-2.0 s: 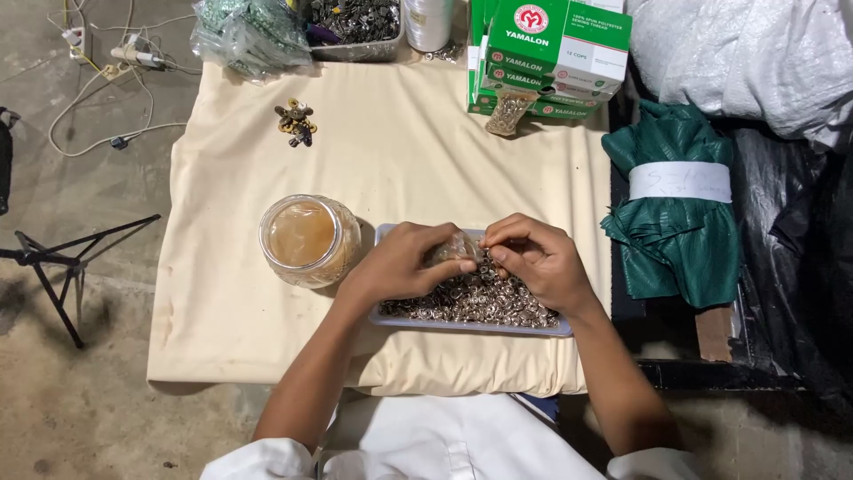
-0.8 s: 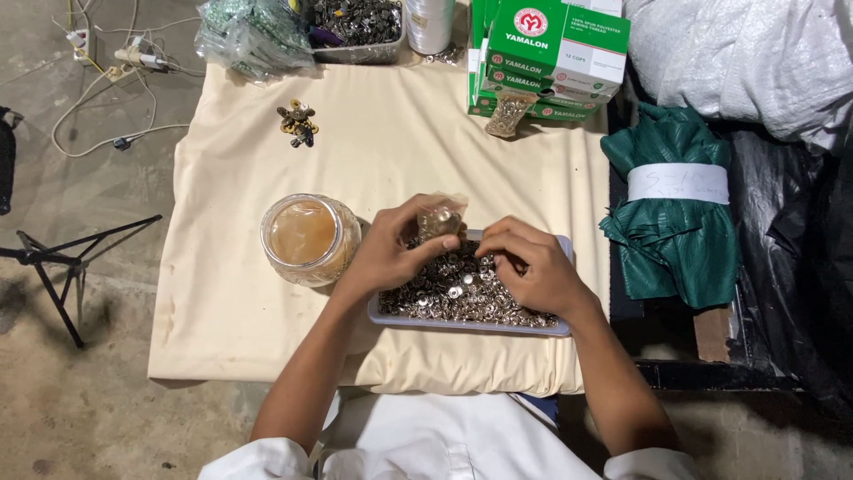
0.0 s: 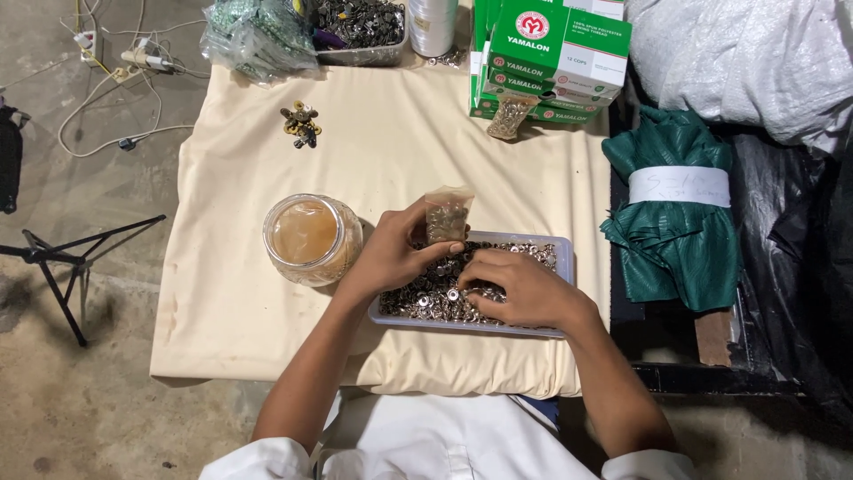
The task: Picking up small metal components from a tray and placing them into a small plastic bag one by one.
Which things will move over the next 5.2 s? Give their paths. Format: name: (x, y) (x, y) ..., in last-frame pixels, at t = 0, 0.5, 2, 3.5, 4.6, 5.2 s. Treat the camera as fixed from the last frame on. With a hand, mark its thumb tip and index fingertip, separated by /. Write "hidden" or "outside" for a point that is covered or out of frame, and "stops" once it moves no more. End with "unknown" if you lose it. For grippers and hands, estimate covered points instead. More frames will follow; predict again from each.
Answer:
small clear plastic bag of metal parts: (446, 219) (444, 219) (439, 225) (450, 244) (449, 240) (445, 232)
left hand: (458, 248)/(458, 204) (454, 243)/(458, 228) (458, 242)/(463, 217) (464, 262)/(466, 245) (462, 260)/(468, 229) (453, 249)/(456, 235)
right hand: (470, 298)/(460, 284) (477, 289)/(468, 279) (480, 265)/(473, 249) (488, 247)/(480, 236) (469, 270)/(459, 261) (475, 261)/(463, 259)

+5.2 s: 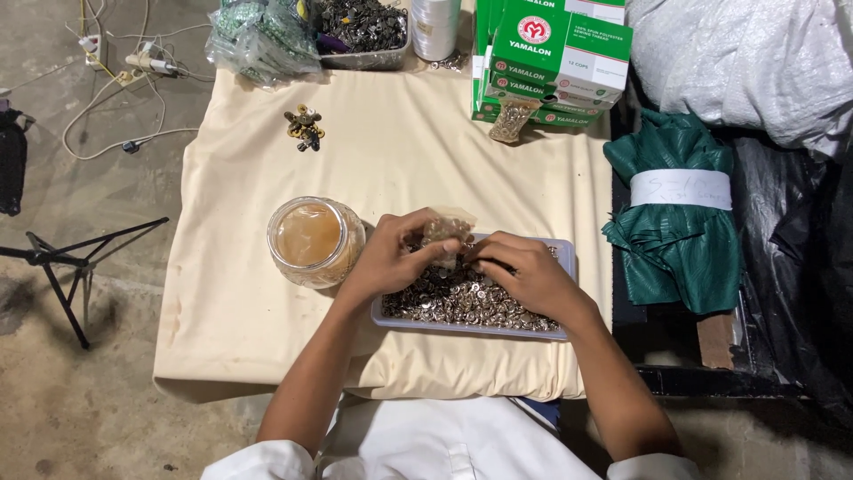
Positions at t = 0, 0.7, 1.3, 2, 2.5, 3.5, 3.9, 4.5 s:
left hand: (456, 251)/(459, 237) (453, 241)/(459, 209) (461, 249)/(460, 214) (458, 250)/(453, 230) (469, 261)/(468, 240) (460, 276)/(461, 236) (460, 256)/(467, 224) (456, 256)/(453, 227)
right hand: (477, 262)/(466, 260) (489, 262)/(476, 251) (483, 263)/(478, 247) (497, 273)/(482, 269) (499, 260)/(483, 260) (510, 297)/(506, 263) (490, 277)/(486, 264) (505, 264)/(484, 247)

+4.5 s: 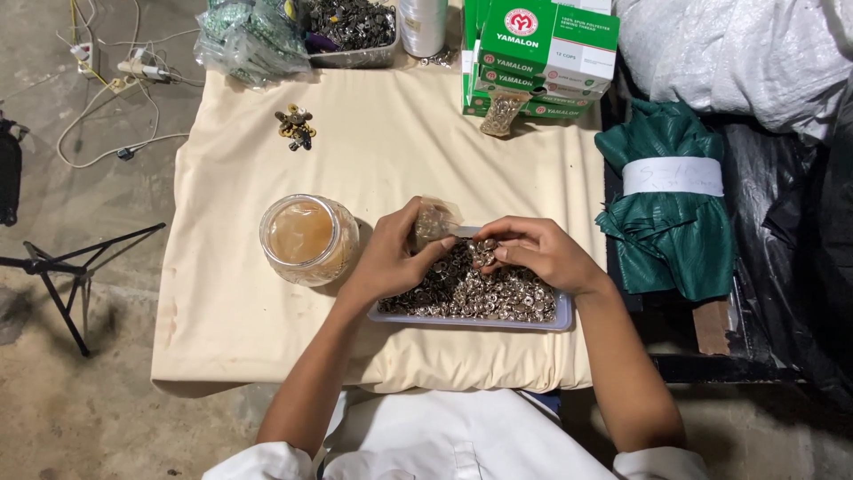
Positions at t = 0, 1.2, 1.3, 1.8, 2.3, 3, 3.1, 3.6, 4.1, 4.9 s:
small clear plastic bag of metal parts: (435, 223) (433, 235) (434, 236) (436, 239) (445, 248) (440, 243) (438, 242) (439, 245) (440, 243) (437, 227)
left hand: (449, 247)/(446, 219) (454, 248)/(446, 240) (455, 250)/(447, 244) (461, 251)/(447, 242) (468, 263)/(453, 253) (465, 263)/(457, 243) (457, 261)/(454, 240) (461, 261)/(455, 244) (462, 261)/(458, 242) (452, 248)/(456, 212)
right hand: (499, 255)/(478, 239) (485, 266)/(482, 263) (485, 260)/(481, 257) (493, 257)/(474, 249) (487, 245)/(472, 235) (484, 234)/(467, 228) (480, 238)/(465, 228) (476, 262)/(472, 253) (479, 271)/(470, 267) (478, 285)/(469, 272)

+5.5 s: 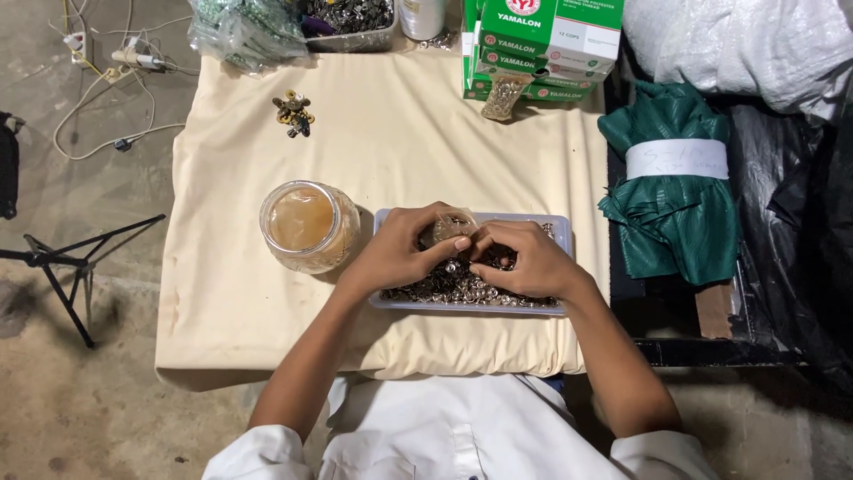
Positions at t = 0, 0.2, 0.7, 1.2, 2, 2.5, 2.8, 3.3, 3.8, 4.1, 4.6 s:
small clear plastic bag of metal parts: (449, 229) (446, 226) (451, 236) (452, 233) (445, 225) (437, 214) (438, 217) (441, 228) (454, 242) (452, 237) (457, 236)
left hand: (466, 242)/(473, 218) (460, 242)/(463, 217) (465, 257)/(457, 241) (466, 254)/(465, 229) (457, 239)/(459, 223) (450, 231)/(458, 201) (449, 232)/(456, 202) (459, 247)/(453, 213) (468, 268)/(464, 238) (467, 263)/(466, 221) (394, 394)/(378, 393)
right hand: (476, 269)/(473, 258) (488, 246)/(480, 236) (484, 234)/(478, 226) (493, 225)/(479, 224) (465, 259)/(463, 256) (496, 227)/(478, 223) (486, 251)/(474, 231) (481, 244)/(474, 237) (483, 238)/(479, 229) (476, 248)/(474, 223) (477, 235)/(473, 231)

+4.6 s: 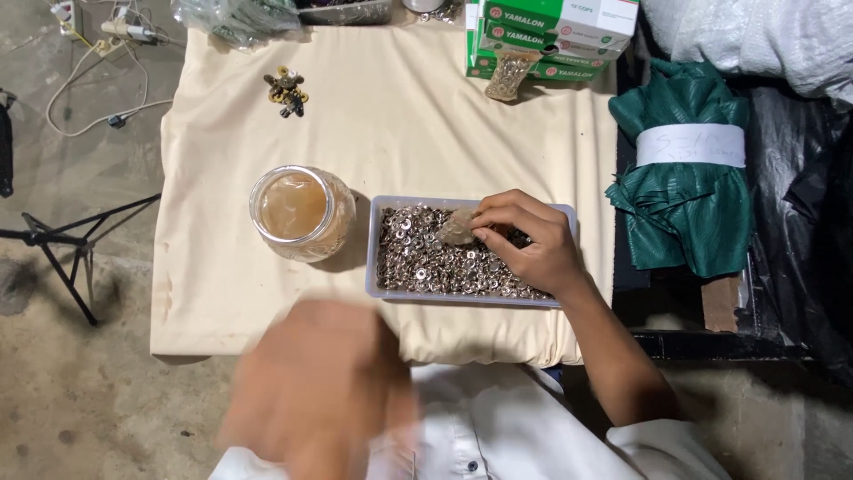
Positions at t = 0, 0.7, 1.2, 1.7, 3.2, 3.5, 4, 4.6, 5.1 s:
small clear plastic bag of metal parts: (457, 228) (462, 231) (463, 230) (435, 218) (442, 223) (441, 222) (444, 224) (453, 228) (457, 235)
left hand: (383, 414)/(369, 403) (402, 332)/(395, 346) (480, 253)/(477, 211) (458, 234)/(449, 207) (462, 238)/(462, 209) (461, 237)/(461, 209) (461, 241)/(461, 213) (474, 252)/(462, 218) (474, 262)/(465, 229)
right hand: (478, 228)/(474, 223) (480, 228)/(477, 225) (498, 231)/(484, 217) (457, 272)/(455, 253) (491, 235)/(474, 215) (491, 230)/(478, 214) (492, 234)/(470, 226) (492, 230)/(485, 221) (488, 230)/(478, 228)

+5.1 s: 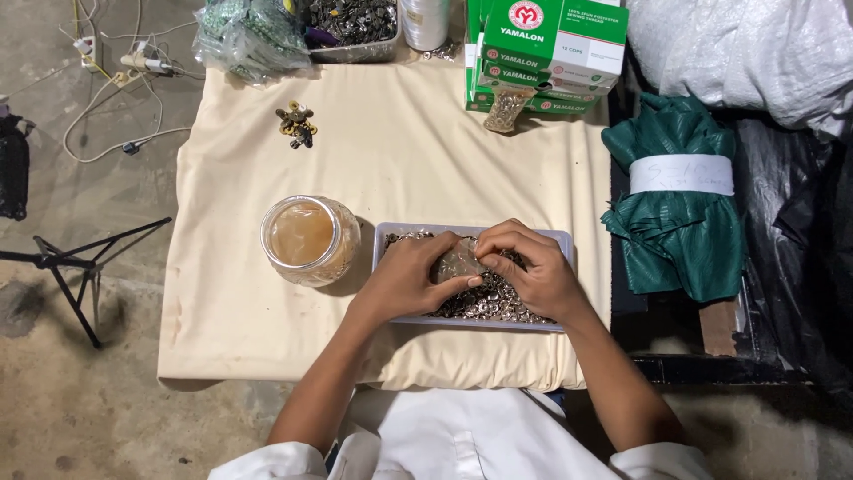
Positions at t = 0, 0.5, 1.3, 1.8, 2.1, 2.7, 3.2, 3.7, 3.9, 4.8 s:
small clear plastic bag of metal parts: (457, 260) (456, 260) (442, 256) stops
left hand: (474, 286)/(465, 254) (476, 284)/(471, 242) (470, 270)/(452, 255) stops
right hand: (487, 256)/(477, 253) (485, 261)/(473, 255) (479, 292)/(449, 275) (477, 282)/(464, 276) (483, 272)/(465, 271) (488, 266)/(471, 250) (479, 265)/(470, 255) (482, 258)/(477, 253) (477, 255)/(464, 256) (487, 262)/(468, 255)

